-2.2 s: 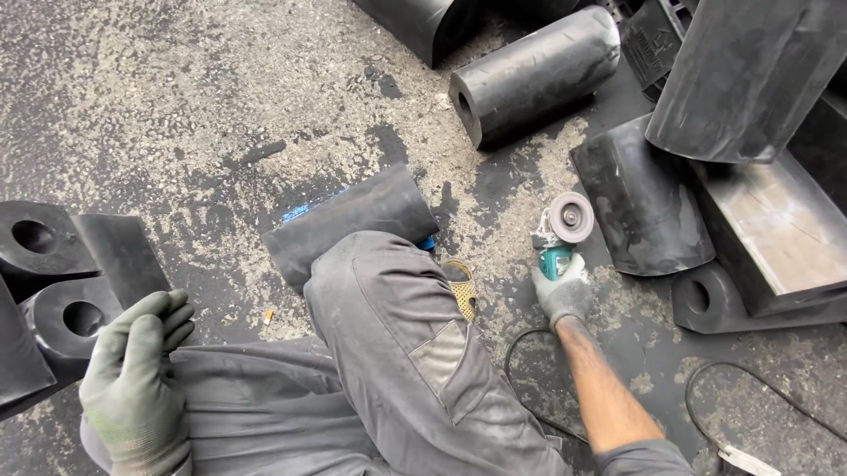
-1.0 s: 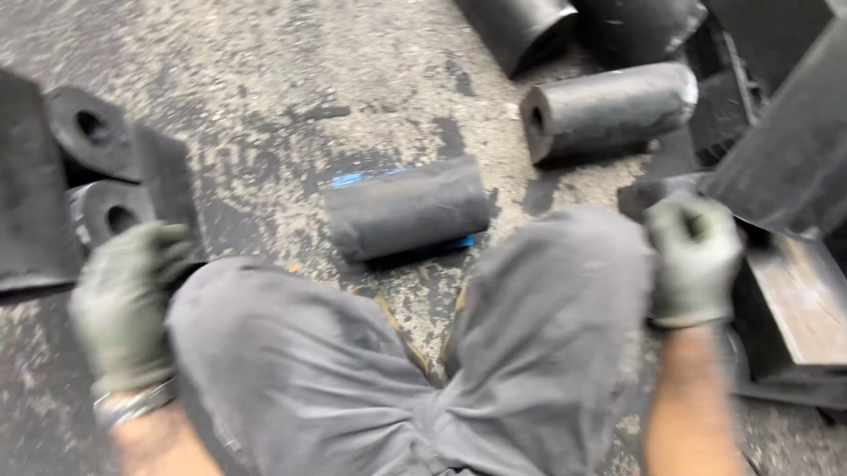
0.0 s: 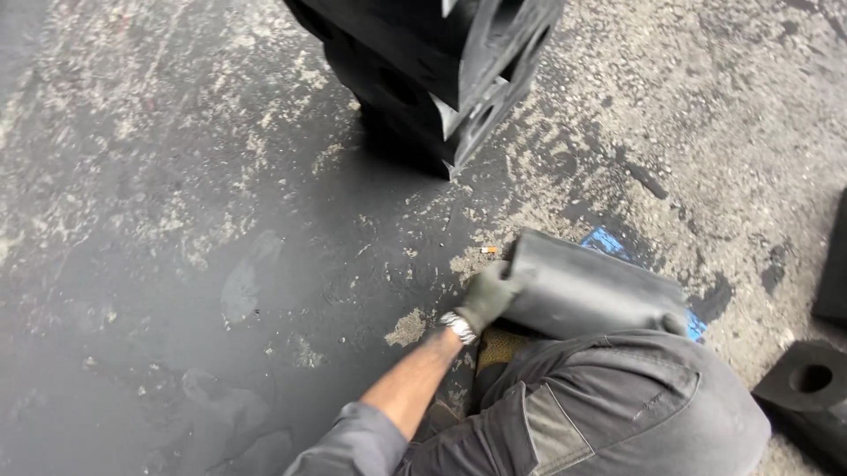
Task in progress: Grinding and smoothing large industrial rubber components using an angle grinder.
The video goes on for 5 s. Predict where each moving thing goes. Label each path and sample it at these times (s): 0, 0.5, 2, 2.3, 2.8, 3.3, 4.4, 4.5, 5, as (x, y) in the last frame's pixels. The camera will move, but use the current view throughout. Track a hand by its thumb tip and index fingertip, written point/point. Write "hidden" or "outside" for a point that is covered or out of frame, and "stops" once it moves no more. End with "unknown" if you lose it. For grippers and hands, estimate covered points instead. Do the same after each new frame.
black D-shaped rubber block with bore: (596, 291) (339, 228) (318, 172) (371, 185) stops
black D-shaped rubber block with bore: (810, 403) (810, 403) (810, 403) (810, 403) (810, 403) (810, 403) (812, 402) (798, 382) (742, 325)
left hand: (529, 274)/(518, 284) (267, 250)/(281, 245) (333, 215)/(290, 227) (386, 220)/(380, 223) outside outside/(825, 399) outside outside (836, 386)/(806, 331)
right hand: (607, 290)/(598, 297) (502, 221)/(473, 219) (564, 297)/(551, 297) (626, 290)/(611, 286) outside outside outside outside outside

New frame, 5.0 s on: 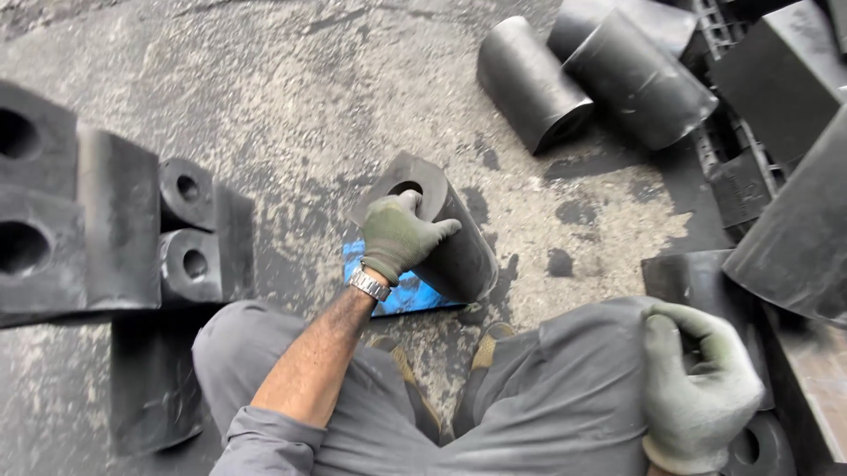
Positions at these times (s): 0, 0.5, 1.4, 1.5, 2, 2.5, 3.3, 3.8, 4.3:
teal angle grinder with green disc: (624, 314) (624, 314) (624, 314) (624, 314) (624, 314) (624, 314) (638, 340) (575, 356) (334, 418)
black D-shaped rubber block with bore: (430, 225) (383, 253) (415, 266) (414, 271) (425, 257) (429, 260) (427, 258) (431, 253) (431, 253)
left hand: (456, 227)/(418, 213) (433, 259)/(393, 266) (462, 305)/(417, 265) (428, 351)/(411, 292) (479, 301)/(432, 279) (472, 301)/(438, 273) (468, 299)/(437, 271) (511, 364)/(500, 332) outside/(548, 469)
right hand: (657, 318)/(660, 313) (666, 327)/(671, 326) (660, 340)/(672, 339) (665, 340)/(675, 341) (701, 367)/(701, 361) (690, 413)/(696, 419) (620, 350)/(647, 351) unknown

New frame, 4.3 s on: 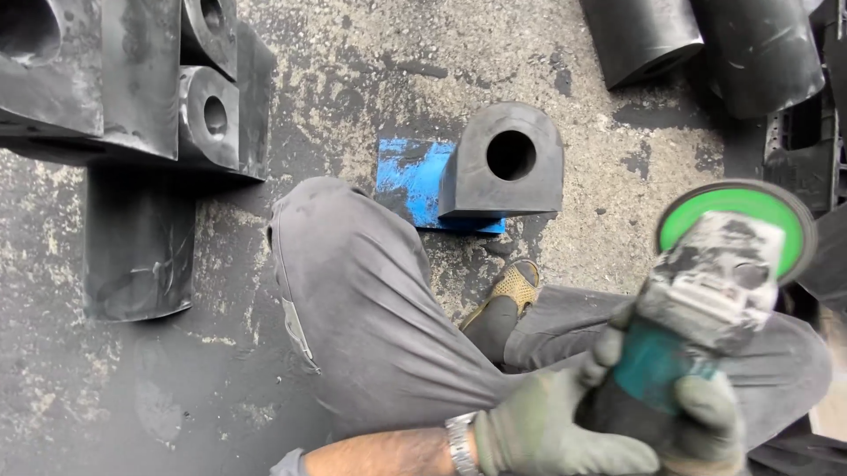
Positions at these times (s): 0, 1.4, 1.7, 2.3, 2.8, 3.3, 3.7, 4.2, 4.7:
teal angle grinder with green disc: (688, 324) (531, 289) (520, 285) (526, 286) (547, 297) (563, 297) (605, 296) (581, 297) (577, 301)
left hand: (660, 465)/(638, 401) (525, 349)/(523, 377) (518, 346)/(519, 369) (524, 345)/(525, 374) (540, 354)/(534, 390) (558, 357)/(546, 388) (604, 397)/(566, 382) (589, 397)/(554, 385) (584, 401)/(549, 389)

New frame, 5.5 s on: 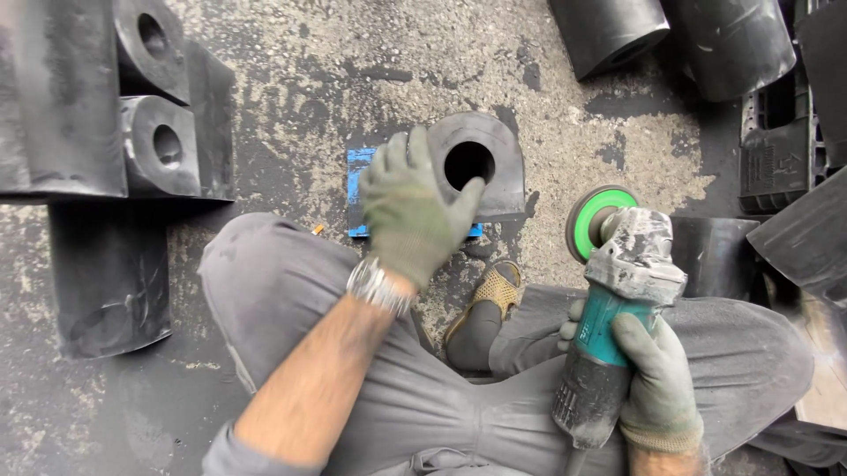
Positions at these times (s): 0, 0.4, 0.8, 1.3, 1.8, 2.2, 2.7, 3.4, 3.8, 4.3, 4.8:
teal angle grinder with green disc: (622, 297) (588, 316) (542, 322) (542, 312) (531, 322) (559, 300) (571, 293) (551, 310) (528, 321) (515, 316) (516, 305)
black D-shaped rubber block with bore: (470, 168) (475, 161) (487, 171) (484, 177) stops
left hand: (480, 186)/(421, 136) (460, 136)/(459, 89) (484, 142)/(523, 103) (487, 146)/(517, 107) (484, 147)/(516, 108) (488, 148)/(512, 107) (487, 151)/(513, 110) stops
right hand: (625, 317)/(589, 302) (583, 345)/(562, 332) (531, 358)/(530, 327) (536, 343)/(535, 321) (529, 353)/(526, 329) (552, 331)/(545, 311) (563, 323)/(555, 306) (545, 340)/(537, 319) (527, 354)/(523, 323) (513, 347)/(508, 312) (514, 334)/(510, 303)

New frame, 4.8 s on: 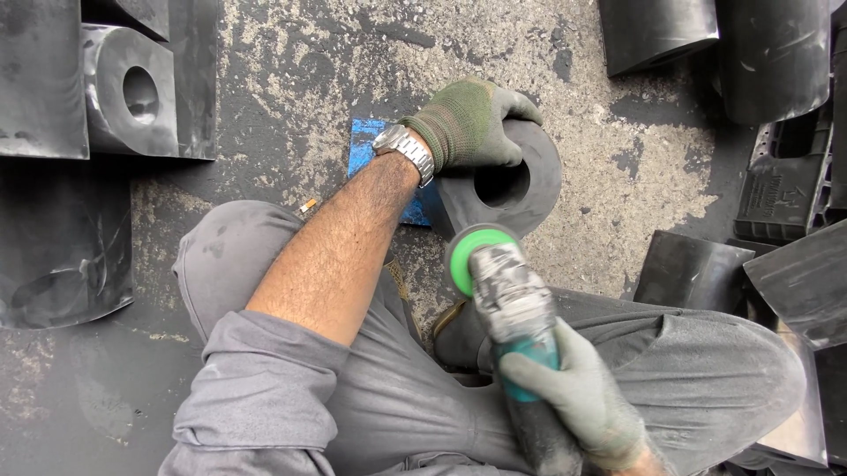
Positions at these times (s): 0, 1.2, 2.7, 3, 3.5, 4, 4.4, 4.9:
teal angle grinder with green disc: (517, 325) (563, 325) (561, 299) (568, 290) (555, 286) (535, 297) (560, 290) (630, 274)
left hand: (510, 158)/(535, 116) (513, 155)/(535, 113) (529, 137)/(539, 118) (531, 129)/(537, 117) (529, 125)/(536, 117) (530, 126)/(537, 117) (529, 125)/(538, 115) (488, 127)/(448, 76)
right hand: (513, 358)/(510, 321) (546, 361)/(545, 334) (552, 330)/(547, 307) (554, 325)/(548, 304) (540, 319)/(536, 303) (525, 330)/(525, 307) (546, 321)/(541, 305) (625, 291)/(600, 276)

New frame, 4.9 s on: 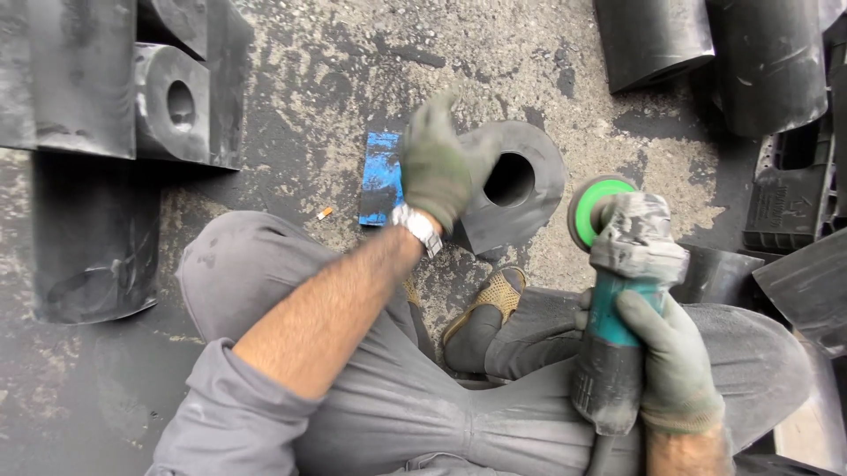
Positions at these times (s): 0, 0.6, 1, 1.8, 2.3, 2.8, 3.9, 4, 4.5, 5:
teal angle grinder with green disc: (629, 278) (529, 337) (572, 313) (511, 331) (514, 325) (520, 320) (536, 315) (557, 274) (564, 276) (569, 277)
black D-shaped rubber block with bore: (500, 185) (488, 183) stops
left hand: (491, 142)/(453, 96) (484, 178)/(498, 112) (490, 169)/(502, 115) (514, 112)/(494, 123) stops
right hand: (624, 293)/(601, 280) (521, 368)/(517, 344) (559, 342)/(549, 326) (507, 366)/(507, 329) (512, 358)/(511, 324) (517, 354)/(514, 322) (535, 343)/(526, 309) (551, 310)/(541, 292) (557, 309)/(545, 292) (560, 307)/(550, 290)

